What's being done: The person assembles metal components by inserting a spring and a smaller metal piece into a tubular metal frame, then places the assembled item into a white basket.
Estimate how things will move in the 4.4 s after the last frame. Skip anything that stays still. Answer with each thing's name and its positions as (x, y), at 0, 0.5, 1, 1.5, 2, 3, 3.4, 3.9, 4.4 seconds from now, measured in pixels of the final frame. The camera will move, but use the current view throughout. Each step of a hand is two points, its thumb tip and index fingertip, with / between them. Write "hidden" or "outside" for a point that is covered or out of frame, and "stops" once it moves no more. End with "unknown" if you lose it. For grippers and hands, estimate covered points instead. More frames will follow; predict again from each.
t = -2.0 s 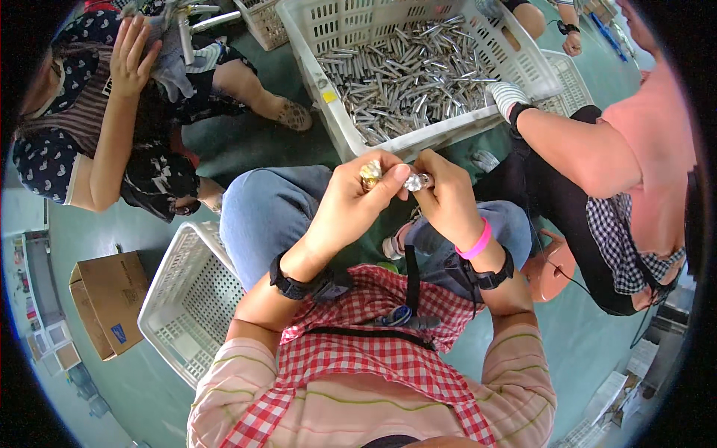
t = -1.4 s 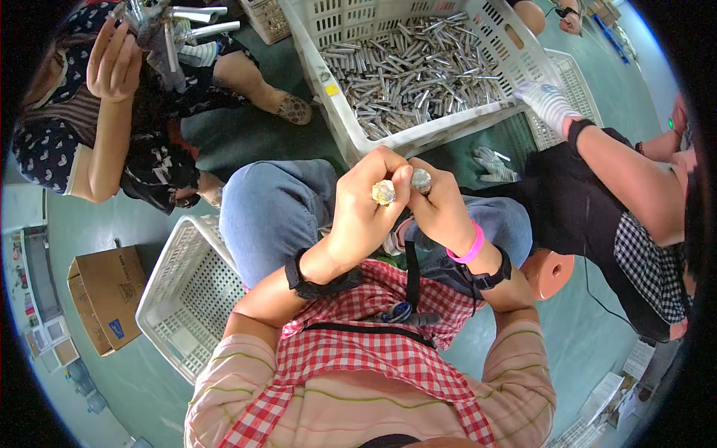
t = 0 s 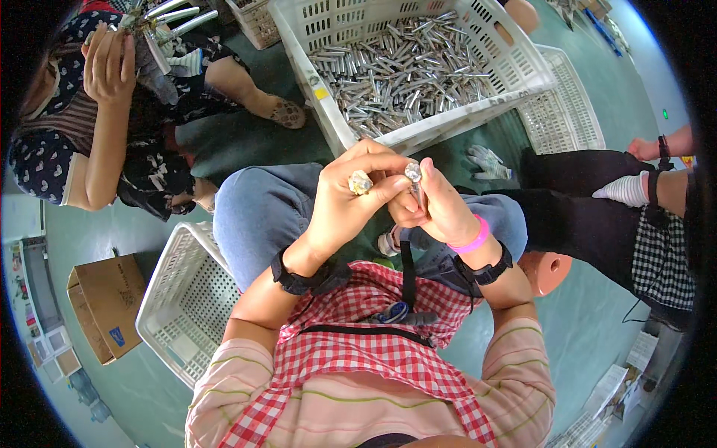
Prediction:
metal tube with silver end: (416, 185) (394, 177) (391, 171) (414, 175) (412, 188) (410, 203) (406, 206) (405, 185) (410, 181)
metal tube with gold end: (360, 183) (352, 181) (364, 185) (386, 183) (383, 195) (357, 187) (352, 189) (361, 201) (360, 194)
left hand: (403, 180)/(404, 159) (395, 181)/(396, 155) (398, 169)/(401, 147) (425, 186)/(426, 160) (421, 206)/(425, 171) (406, 204)/(410, 177) (404, 200)/(400, 182) (411, 192)/(392, 170) (405, 190)/(398, 164)
right hand: (430, 151)/(416, 204) (400, 169)/(397, 203) (424, 151)/(375, 167) (442, 161)/(381, 173) (424, 158)/(392, 203) (431, 174)/(414, 226) (416, 170)/(403, 225) (422, 156)/(402, 211) (426, 151)/(408, 204)

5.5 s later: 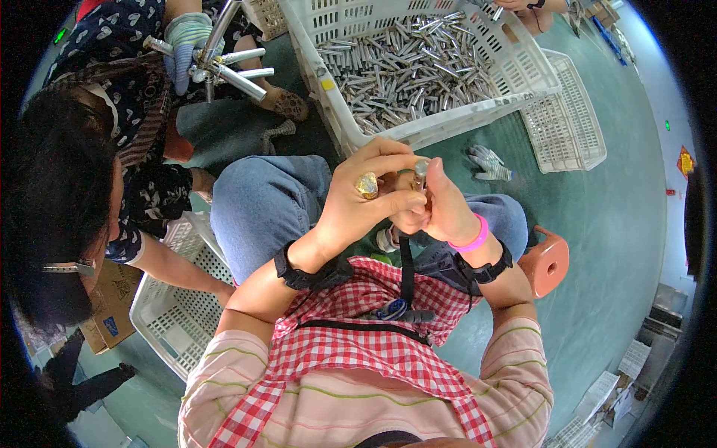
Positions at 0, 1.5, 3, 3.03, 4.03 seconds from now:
metal tube with silver end: (420, 177) (424, 197) (428, 188) (427, 188) (417, 204)
left hand: (413, 193)/(414, 163) (412, 203)/(422, 187) (406, 173)/(431, 170) (405, 174)/(430, 172) (410, 215)/(418, 195)
right hand: (436, 154)/(417, 205) (431, 210)/(412, 213) (402, 191)/(396, 194) (402, 189)/(394, 193) (408, 215)/(419, 229)

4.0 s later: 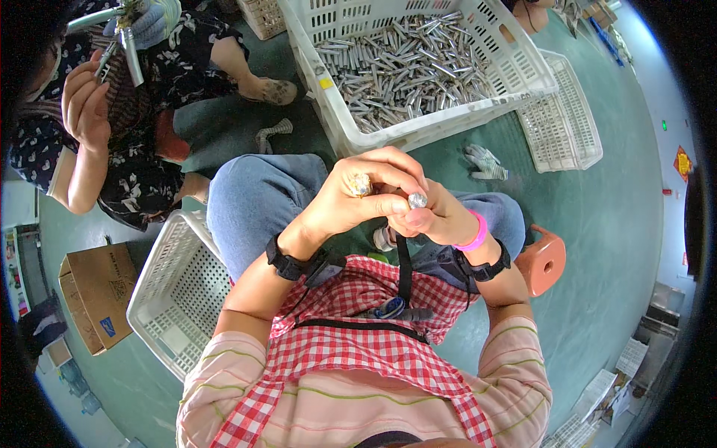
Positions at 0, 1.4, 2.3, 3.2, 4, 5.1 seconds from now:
metal tube with silver end: (417, 202) (393, 159) (391, 164) (207, 186) (268, 273) hidden
metal tube with gold end: (360, 185) (355, 157) (356, 161) (410, 147) (404, 162) (441, 149)
left hand: (410, 212)/(417, 193) (401, 165)/(405, 137) (400, 163)/(406, 144) (182, 211)/(230, 167) (265, 278)/(263, 276) (416, 138)/(419, 123)
right hand: (408, 212)/(419, 227) (401, 168)/(380, 149) (397, 174)/(381, 157) (402, 163)/(405, 148) (402, 159)/(394, 153) (457, 143)/(425, 149)

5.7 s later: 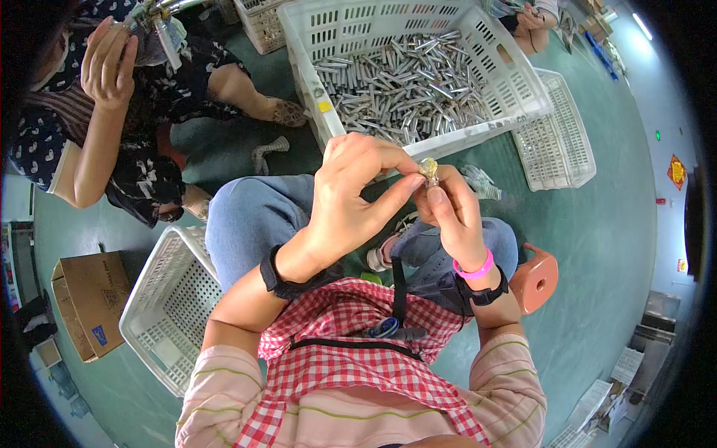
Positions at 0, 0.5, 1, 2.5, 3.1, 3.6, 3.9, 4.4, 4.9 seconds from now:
metal tube with gold end: (430, 179) (424, 181) (423, 190) (432, 193) (432, 194) (427, 197) (429, 202) (432, 216) (433, 223)
left hand: (408, 177)/(404, 166) (396, 171)/(399, 164) (386, 156)/(390, 143) (409, 207)/(425, 189) (426, 204)/(421, 166) (424, 203)/(426, 181) (425, 212)/(431, 187) (418, 234)/(434, 202) (425, 232)/(440, 202)
right hand: (434, 187)/(417, 181) (430, 186)/(410, 183) (433, 176)/(408, 200) (451, 165)/(420, 204) (456, 170)/(422, 212) (448, 181)/(409, 216) (444, 208)/(394, 196) (449, 215)/(422, 237) (459, 218)/(433, 249)

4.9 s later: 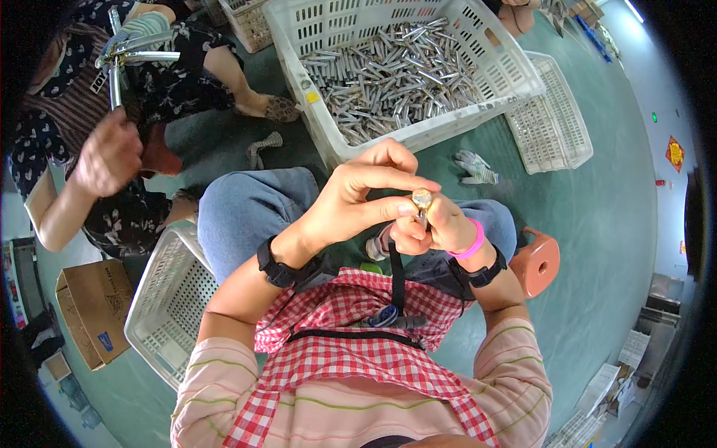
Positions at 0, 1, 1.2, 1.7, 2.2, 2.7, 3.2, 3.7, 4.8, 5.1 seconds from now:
metal tube with gold end: (422, 205) (417, 181) (417, 183) (420, 185) (424, 180) (418, 182) (429, 189) (410, 196) (409, 191) (413, 187)
left hand: (414, 213)/(428, 183) (412, 189)/(413, 167) (409, 186)/(413, 169) (412, 190)/(412, 173) (409, 187)/(417, 172) (409, 184)/(413, 176) (404, 179)/(420, 184) (402, 168)/(406, 188) (401, 166)/(422, 171) (393, 167)/(427, 190)
right hand: (448, 197)/(425, 232) (439, 171)/(399, 207) (435, 172)/(406, 209) (457, 168)/(393, 198) (427, 188)/(414, 205) (407, 190)/(410, 216) (409, 192)/(410, 213) (385, 202)/(395, 207) (388, 200)/(387, 202) (390, 200)/(379, 183)

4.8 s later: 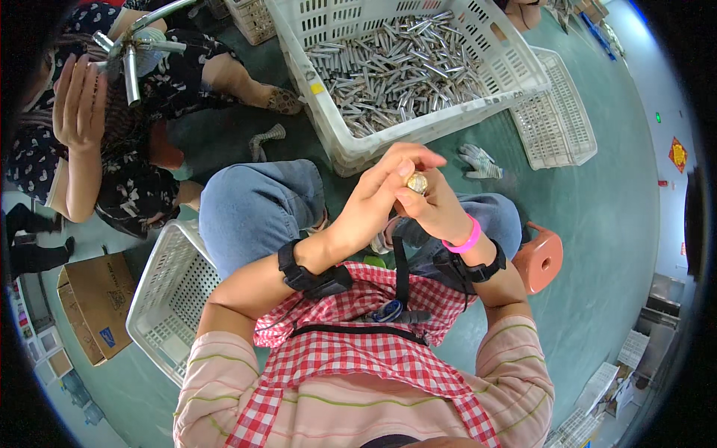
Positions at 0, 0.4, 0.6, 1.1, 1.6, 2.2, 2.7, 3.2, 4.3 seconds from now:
metal tube with gold end: (416, 184) (420, 179) (417, 180) (425, 185) (201, 151) (252, 296) hidden hidden hidden
left hand: (408, 159)/(429, 163) (400, 159)/(435, 183) (399, 153)/(433, 183) (428, 203)/(437, 176) (221, 193)/(209, 160) (245, 300)/(246, 290) (177, 243)/(181, 262) (402, 76)/(389, 75) (398, 130)/(400, 130)
right hand: (394, 192)/(393, 195) (396, 193)/(385, 175) (392, 187)/(388, 179) (395, 196)/(397, 182) (399, 214)/(370, 173) (396, 170)/(373, 160) (423, 176)/(432, 191) (523, 160)/(511, 183) (570, 175)/(546, 201)

